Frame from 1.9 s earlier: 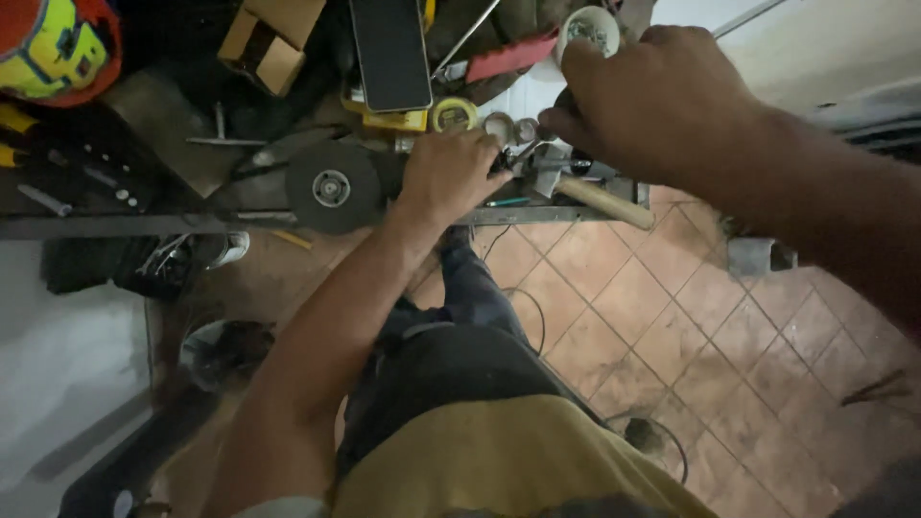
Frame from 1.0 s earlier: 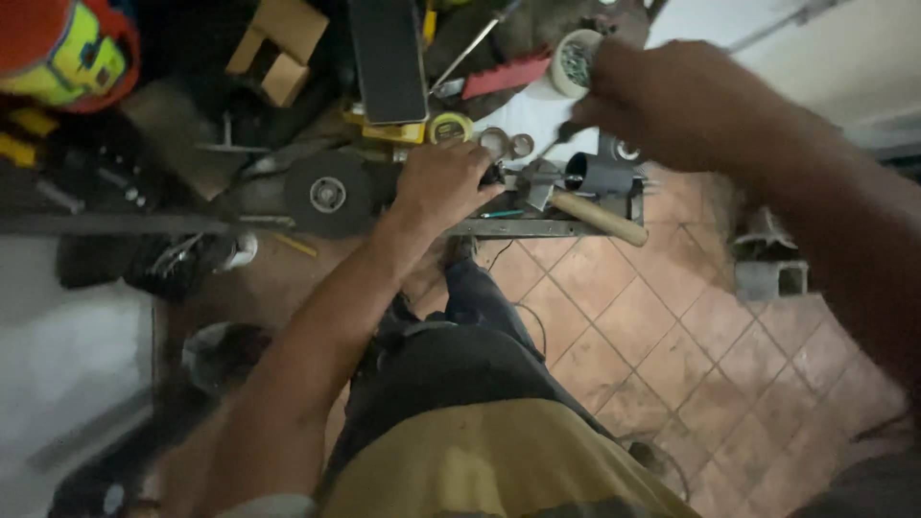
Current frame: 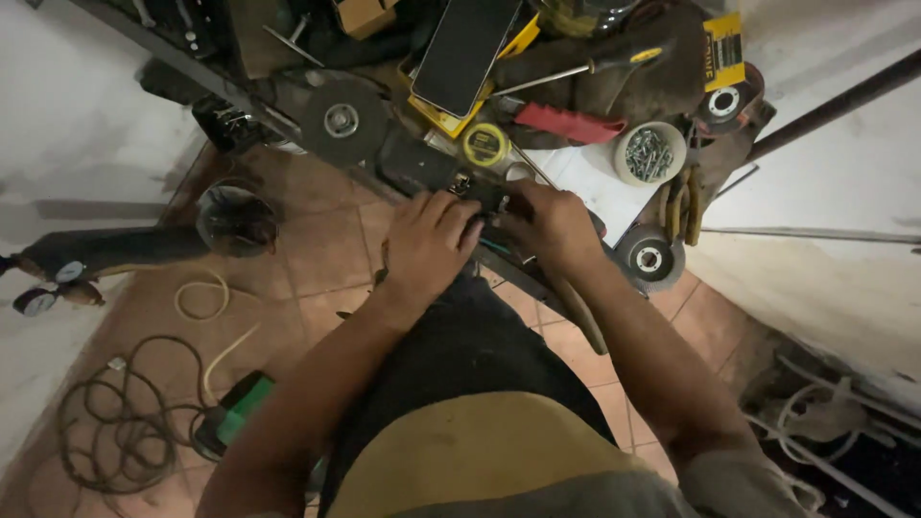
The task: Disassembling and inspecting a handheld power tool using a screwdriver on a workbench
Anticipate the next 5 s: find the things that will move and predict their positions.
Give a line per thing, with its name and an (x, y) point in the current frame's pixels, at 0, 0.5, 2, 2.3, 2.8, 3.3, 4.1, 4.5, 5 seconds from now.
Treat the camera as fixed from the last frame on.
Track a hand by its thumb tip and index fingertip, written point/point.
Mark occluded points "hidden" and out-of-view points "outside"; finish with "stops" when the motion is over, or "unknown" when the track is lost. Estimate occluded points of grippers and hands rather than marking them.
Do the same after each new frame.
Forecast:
angle grinder: (407, 155) (407, 155) (394, 157) (389, 148) (406, 164) (402, 165) (353, 110) (368, 120) (377, 133)
black grinder rear cover: hidden hidden (531, 234) (510, 221) (512, 211) (521, 226) (468, 248) (470, 257) (466, 270)
left hand: (486, 228)/(479, 202) (484, 217)/(460, 217) (479, 221)/(480, 177) (465, 235)/(485, 175) (338, 175)/(308, 147) (301, 135)/(279, 78) (233, 59)/(311, 25) (214, 83)/(354, 64) (246, 69)/(333, 68)
right hand: (498, 220)/(505, 188) (499, 222)/(505, 187) (525, 258)/(544, 208) (503, 247)/(528, 197) (500, 237)/(518, 185) (507, 248)/(531, 199) (486, 265)/(502, 209) (439, 288)/(486, 212) (431, 296)/(491, 226)

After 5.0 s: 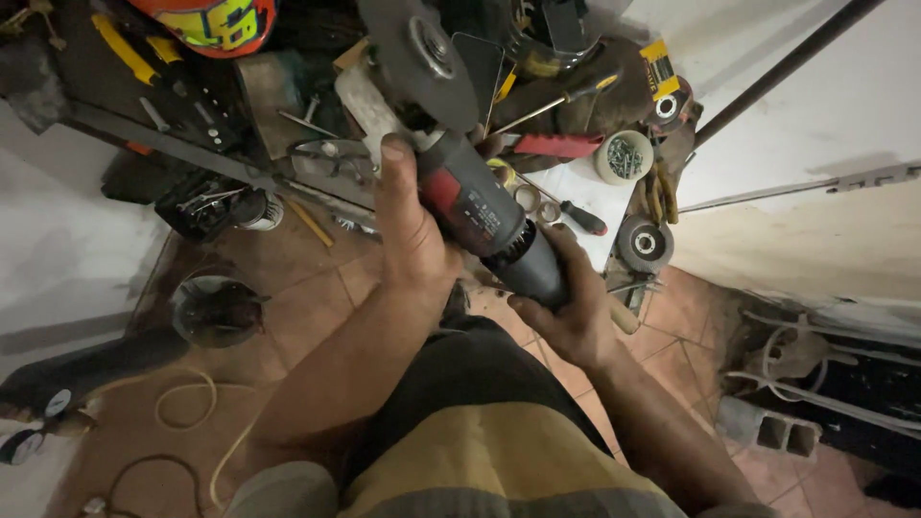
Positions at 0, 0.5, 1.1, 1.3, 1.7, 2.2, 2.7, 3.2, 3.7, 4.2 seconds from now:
angle grinder: (453, 170) (459, 184) (438, 154) (434, 125) (467, 101) (505, 90) (510, 102) (520, 105) (503, 137) (482, 166)
black grinder rear cover: (534, 270) (535, 269) (532, 259) (538, 237) (558, 236) (559, 232) (564, 238) (579, 245) (576, 255) (541, 272)
left hand: (395, 133)/(451, 121) (414, 132)/(455, 162) (376, 123)/(457, 106) (376, 90)/(445, 89) (405, 97)/(483, 53) (505, 95)/(440, 36) (504, 97)/(427, 52) (513, 100)/(435, 65) (504, 117)/(461, 71) (510, 168)/(504, 109)
right hand: (513, 299)/(551, 227) (511, 299)/(552, 223) (589, 298)/(550, 198) (601, 296)/(554, 186) (603, 244)/(549, 247) (568, 268)/(570, 214) (528, 280)/(603, 198) (565, 282)/(601, 208) (556, 290)/(600, 202) (510, 317)/(541, 228)

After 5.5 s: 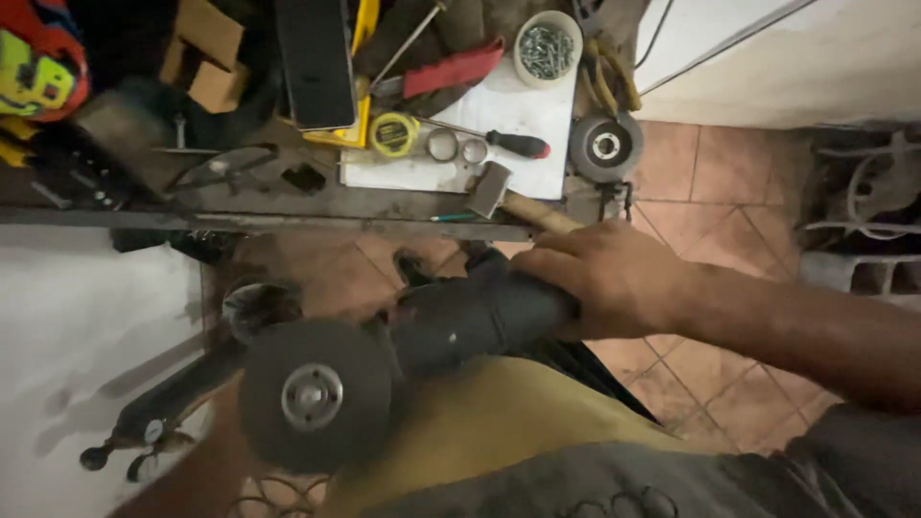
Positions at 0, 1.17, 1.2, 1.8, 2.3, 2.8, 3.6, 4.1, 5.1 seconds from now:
angle grinder: (410, 342) (437, 289) (437, 283) (468, 218) (482, 181) (512, 136) (472, 192) (474, 229) (492, 256)
black grinder rear cover: (530, 302) (534, 260) (530, 255) (581, 204) (553, 142) (575, 102) (556, 76) (534, 111) (549, 129)
left hand: (362, 262)/(345, 255) (376, 306)/(380, 276) (374, 286)/(384, 260) (397, 288)/(351, 268) (513, 212)/(493, 155) (538, 204)/(523, 125) (538, 178)/(544, 168) (523, 213)/(523, 184) (540, 223)/(550, 183)
right hand: (547, 325)/(512, 267) (538, 258)/(510, 220) (535, 256)/(508, 218) (609, 243)/(567, 209) (658, 130)/(651, 47) (581, 82)/(553, 21) outside (540, 12)/(516, 10) (556, 55)/(546, 24)

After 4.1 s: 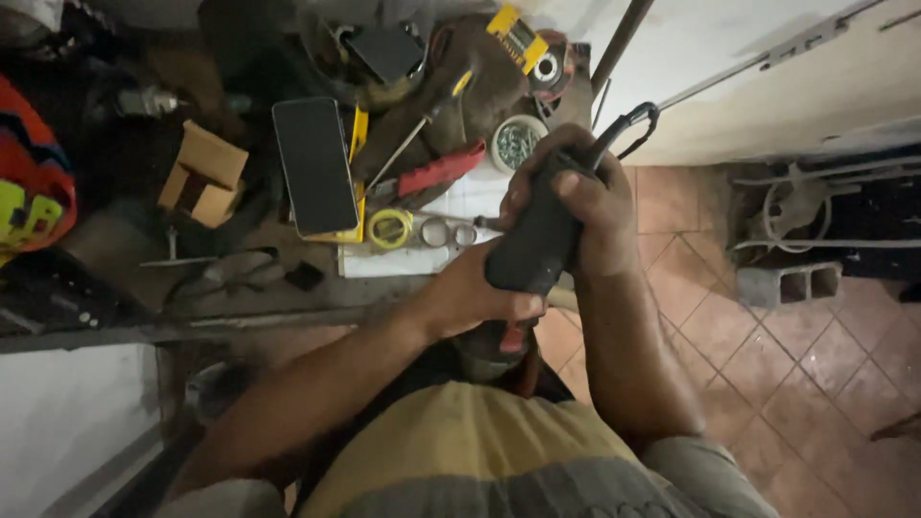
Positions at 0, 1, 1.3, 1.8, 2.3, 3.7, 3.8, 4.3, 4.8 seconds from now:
angle grinder: (501, 334) (518, 355) (515, 360) (509, 365) (506, 356) (422, 306) (440, 313) (454, 308) (438, 306)
black grinder rear cover: (541, 230) (554, 242) (539, 251) (531, 262) (540, 261) (428, 305) (445, 311) (463, 305) (448, 303)
left hand: (534, 307)/(524, 275) (553, 318)/(551, 276) (544, 338)/(543, 316) (538, 344)/(536, 293) (533, 355)/(511, 278) (479, 336)/(452, 267) (486, 343)/(461, 267) (486, 341)/(476, 264) (478, 337)/(462, 266)
right hand: (559, 182)/(526, 164) (566, 202)/(546, 166) (524, 221)/(524, 179) (526, 232)/(520, 191) (498, 389)/(488, 292) (559, 206)/(558, 190) (549, 212)/(552, 209) (576, 352)/(573, 330) (452, 311)/(451, 313)

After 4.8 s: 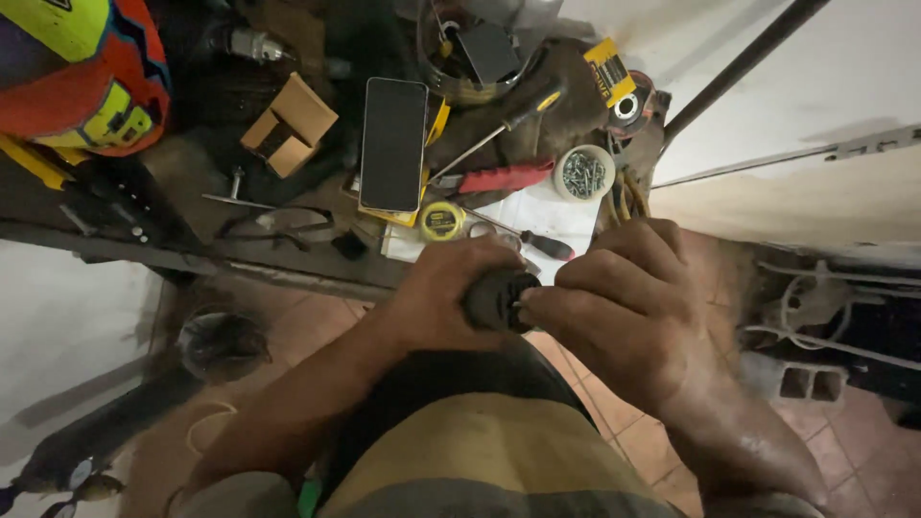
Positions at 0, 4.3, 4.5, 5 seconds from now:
angle grinder: (489, 299) (517, 331) (520, 327) (524, 318)
black grinder rear cover: (499, 299) (524, 330) (527, 326) (532, 317)
black screwdriver with red end cap: (528, 237) (623, 342) (623, 343) (639, 325)
left hand: (518, 340)/(524, 267) (549, 342)/(558, 314) (547, 339)/(556, 310) (562, 346)/(555, 285)
right hand: (532, 301)/(529, 303) (689, 456)/(725, 355) (680, 426)/(774, 379) (731, 393)/(759, 363)

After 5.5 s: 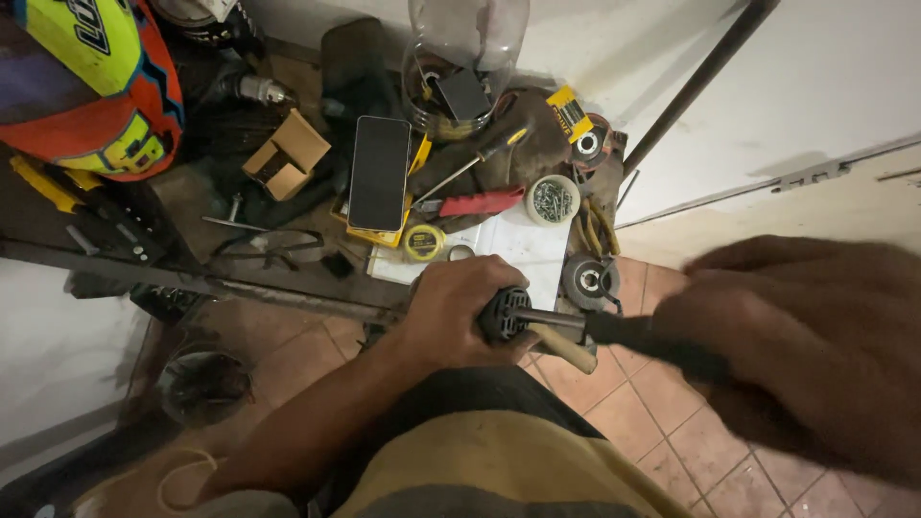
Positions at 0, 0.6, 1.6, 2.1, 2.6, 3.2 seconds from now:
black screwdriver with red end cap: (602, 327) (620, 318) (619, 302) (619, 307) (616, 318) (625, 314)
right hand: (680, 367)/(668, 320) (669, 375)/(706, 326) (662, 333)/(706, 298) (665, 354)/(704, 321) (665, 355)/(716, 333) (663, 357)/(706, 320)

